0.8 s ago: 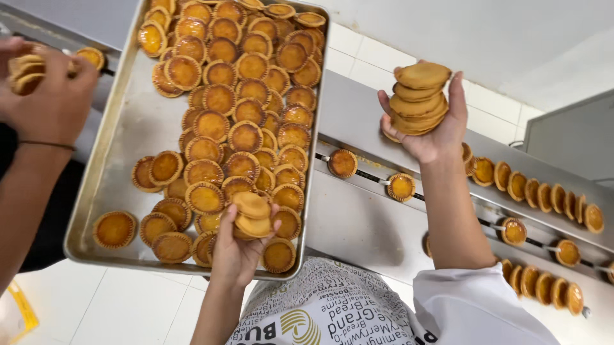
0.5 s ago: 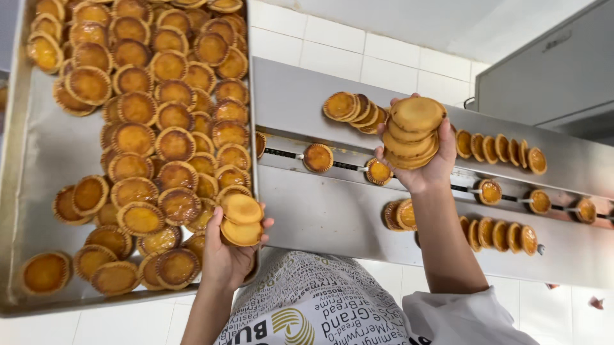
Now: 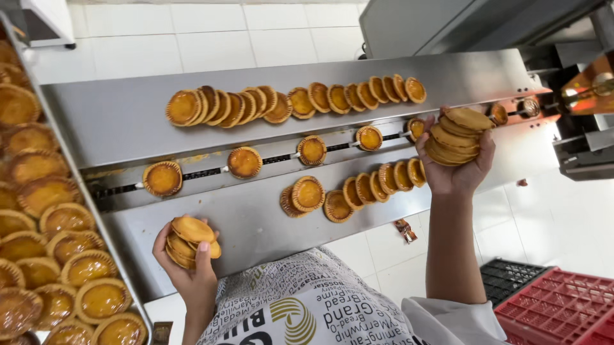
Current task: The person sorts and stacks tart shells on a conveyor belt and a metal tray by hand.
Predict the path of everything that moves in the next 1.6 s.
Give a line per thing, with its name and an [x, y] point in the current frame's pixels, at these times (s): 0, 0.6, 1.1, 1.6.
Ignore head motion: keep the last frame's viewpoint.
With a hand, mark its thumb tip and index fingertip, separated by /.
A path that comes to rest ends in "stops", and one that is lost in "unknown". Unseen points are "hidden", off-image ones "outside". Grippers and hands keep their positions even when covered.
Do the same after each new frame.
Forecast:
small stack of tart shells: [191, 241] [231, 239] [270, 218] [251, 226]
tall stack of tart shells: [457, 135] [481, 163] [471, 149] [470, 152]
left hand: [202, 241]/[172, 225] [248, 245]/[215, 222] [283, 232]/[272, 206] [267, 230]/[243, 204]
right hand: [484, 133]/[452, 111] [499, 162]/[489, 157] [482, 146]/[488, 143] [483, 148]/[485, 148]

